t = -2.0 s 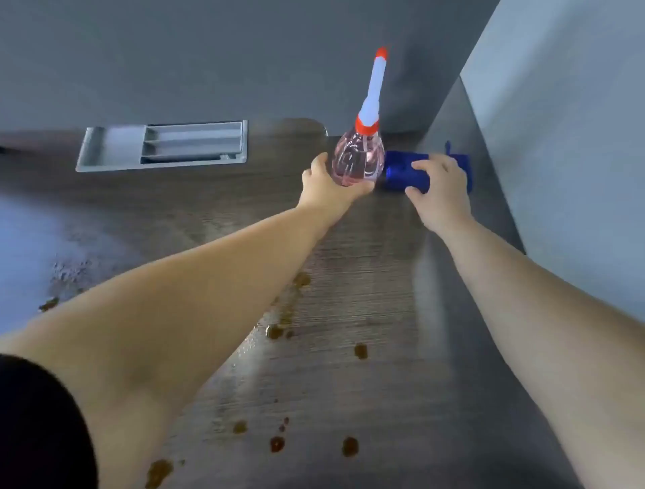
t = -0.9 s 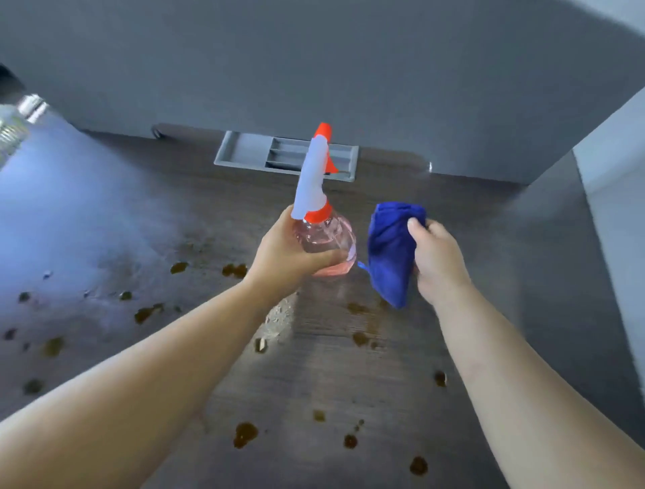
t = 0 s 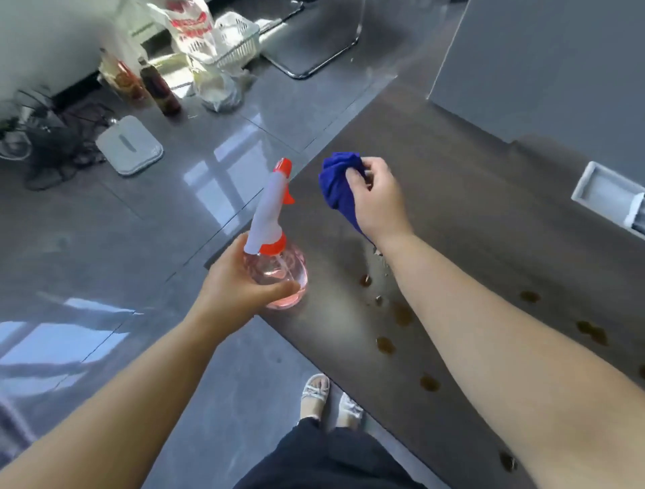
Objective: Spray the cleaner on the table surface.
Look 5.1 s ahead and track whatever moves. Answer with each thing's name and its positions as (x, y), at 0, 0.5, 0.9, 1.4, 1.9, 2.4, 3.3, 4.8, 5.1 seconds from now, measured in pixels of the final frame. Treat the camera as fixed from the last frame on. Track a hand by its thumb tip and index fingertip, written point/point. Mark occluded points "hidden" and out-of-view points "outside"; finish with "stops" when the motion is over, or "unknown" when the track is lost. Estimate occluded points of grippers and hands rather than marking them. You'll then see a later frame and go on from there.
pink spray bottle with white and orange trigger: (274, 260) (238, 287) (276, 285) (348, 293) (341, 294) (367, 293) (334, 292) (376, 308) (382, 303)
blue cloth: (346, 189) (295, 234) stops
left hand: (301, 290)/(283, 243) (259, 315)/(241, 270) (304, 304)/(283, 271) (283, 283)/(278, 260) (270, 294)/(268, 258) (266, 304)/(267, 258) (257, 304)/(267, 260) (275, 296)/(266, 266) (294, 294)/(282, 268)
right hand: (351, 168)/(350, 164) (294, 268)/(289, 239) (245, 287)/(266, 209) (304, 229)/(307, 231) (301, 259)/(300, 253) (325, 256)/(323, 252) (289, 256)/(287, 251) (325, 268)/(323, 254) (341, 257)/(338, 254)

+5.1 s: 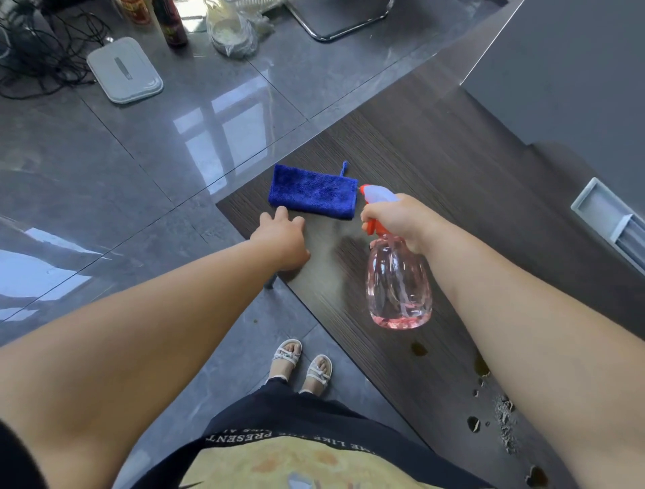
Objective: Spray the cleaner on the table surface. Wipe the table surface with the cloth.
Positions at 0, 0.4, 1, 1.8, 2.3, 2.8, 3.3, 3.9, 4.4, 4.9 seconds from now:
pink spray bottle with white and orange trigger: (396, 268) (403, 272) (426, 203) (391, 147) (387, 143) stops
blue cloth: (313, 193) (313, 193) (313, 193) (313, 193) (313, 193) (313, 185) (327, 266) (331, 261) (363, 334) (386, 323)
left hand: (307, 247)/(297, 222) (318, 258)/(290, 224) (322, 269)/(297, 225) (321, 268)/(296, 220) (317, 256)/(296, 224) (288, 184)/(291, 175) (320, 231)/(312, 223) (290, 217)/(296, 209) (321, 264)/(322, 245) (322, 273)/(331, 243)
right hand: (365, 218)/(363, 214) (364, 222)/(364, 218) (426, 126)/(423, 115) (370, 152)/(412, 135) (333, 213)/(337, 201) (336, 194)/(333, 188) (351, 269)/(349, 254) (301, 268)/(295, 248) (339, 337)/(362, 314) (361, 317)/(382, 298)

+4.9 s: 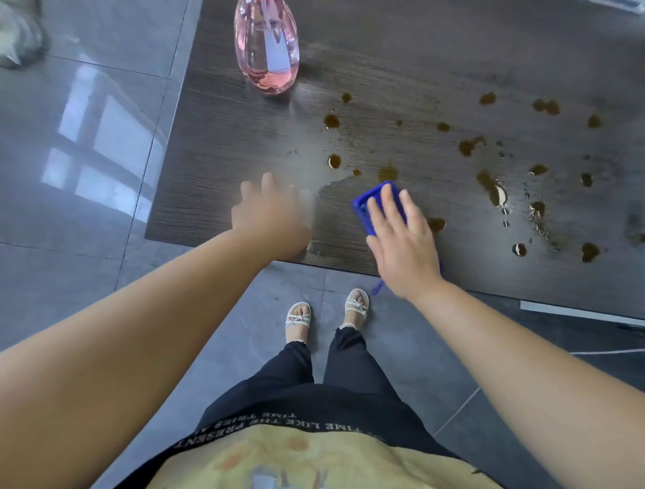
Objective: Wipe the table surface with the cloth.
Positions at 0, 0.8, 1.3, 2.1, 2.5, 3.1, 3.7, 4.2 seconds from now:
blue cloth: (392, 223) (364, 192) (369, 168) (350, 151) (343, 105) (352, 162) (372, 193) (412, 225)
left hand: (304, 223)/(289, 188) (300, 254)/(290, 179) (304, 221)/(280, 161) (304, 226)/(280, 152) (303, 226)/(280, 151) (302, 226)/(280, 149) (289, 204)/(290, 168) (351, 221)/(359, 183)
right hand: (368, 235)/(374, 203) (350, 204)/(346, 174) (356, 175)/(352, 145) (333, 169)/(322, 139) (320, 114)/(321, 78) (336, 177)/(318, 154) (351, 199)/(349, 170) (388, 217)/(402, 186)

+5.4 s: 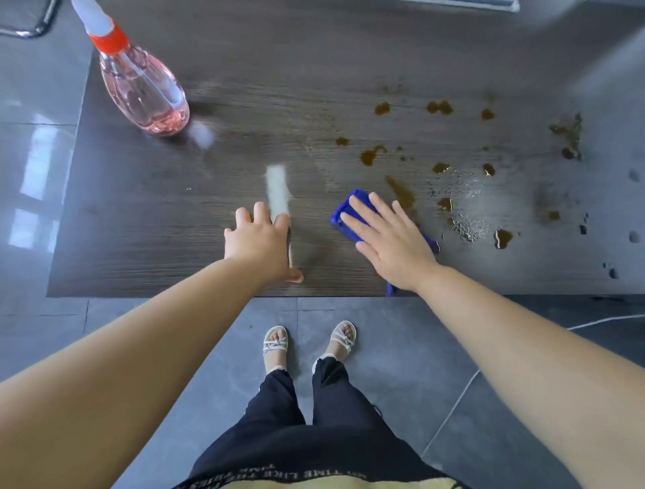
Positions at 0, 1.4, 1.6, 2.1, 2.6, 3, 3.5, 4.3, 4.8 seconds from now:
blue cloth: (379, 232) (344, 186) (357, 136) (337, 128) (317, 118) (308, 85) (300, 74) (317, 134) (329, 168)
left hand: (305, 276)/(280, 222) (298, 252)/(269, 185) (298, 252)/(270, 184) (296, 252)/(269, 184) (266, 198)/(232, 142) (268, 200)/(231, 141) (268, 198)/(231, 144) (268, 199)/(232, 148) (271, 189)/(245, 127)
right hand: (357, 241)/(345, 213) (331, 200)/(312, 180) (330, 136)/(329, 105) (310, 128)/(306, 100) (286, 118)/(284, 88) (281, 85)/(278, 56) (272, 71)/(270, 43) (300, 147)/(286, 132) (310, 178)/(297, 157)

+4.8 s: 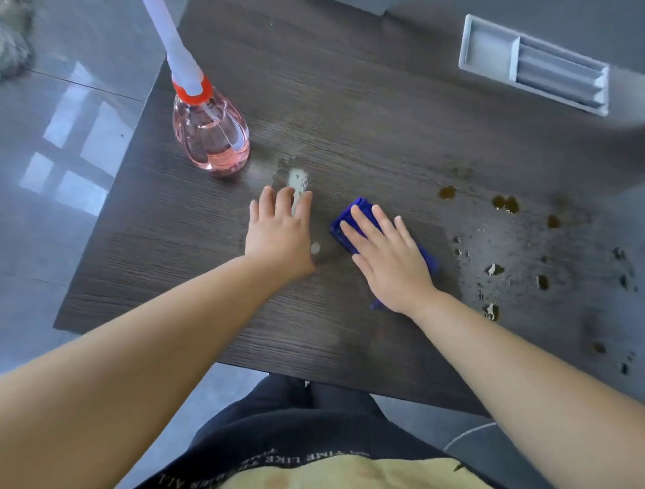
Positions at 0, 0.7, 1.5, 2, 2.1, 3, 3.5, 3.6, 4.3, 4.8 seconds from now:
blue cloth: (379, 246) (396, 251) (449, 367) (477, 369) (448, 371) (449, 341) (464, 334) (486, 321) (442, 288) (435, 275)
left hand: (316, 258)/(304, 187) (334, 284)/(341, 230) (367, 363)/(369, 320) (394, 377)/(383, 315) (401, 381)/(382, 314) (407, 363)/(410, 276) (407, 364)/(410, 275) (408, 363)/(410, 277) (386, 304)/(386, 216) (386, 302)/(385, 217)
right hand: (357, 253)/(348, 224) (365, 240)/(378, 206) (422, 364)/(421, 329) (453, 354)/(470, 323) (420, 369)/(425, 331) (416, 340)/(423, 304) (444, 333)/(443, 297) (466, 311)/(471, 279) (416, 290)/(420, 256) (410, 282)/(405, 248)

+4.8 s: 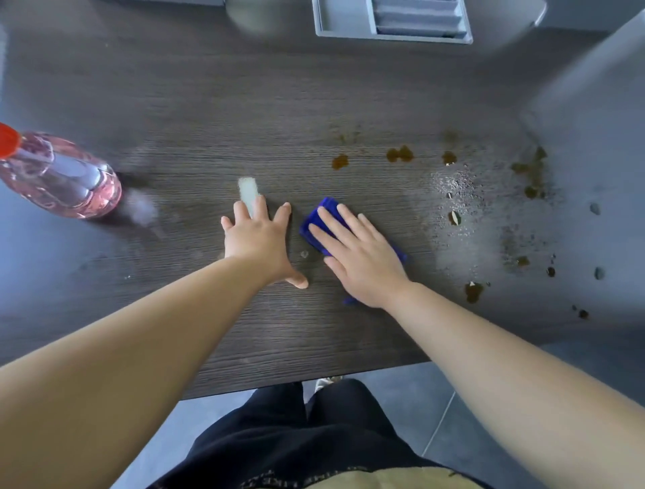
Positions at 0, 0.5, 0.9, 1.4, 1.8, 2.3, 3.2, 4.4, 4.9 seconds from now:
blue cloth: (350, 243) (361, 239) (343, 212) (343, 213) (322, 172) (318, 176) (359, 236) (431, 317) (463, 314)
left hand: (309, 285)/(286, 203) (309, 284)/(285, 200) (309, 283)/(284, 199) (298, 267)/(274, 199) (292, 263)/(263, 176) (291, 262)/(264, 177) (291, 256)/(265, 184) (394, 310)/(382, 269) (410, 356)/(379, 272)
right hand: (327, 258)/(315, 227) (342, 248)/(330, 220) (320, 225)/(311, 193) (321, 227)/(306, 200) (293, 180)/(289, 144) (294, 193)/(281, 164) (339, 247)/(325, 219) (406, 330)/(396, 296) (443, 330)/(426, 298)

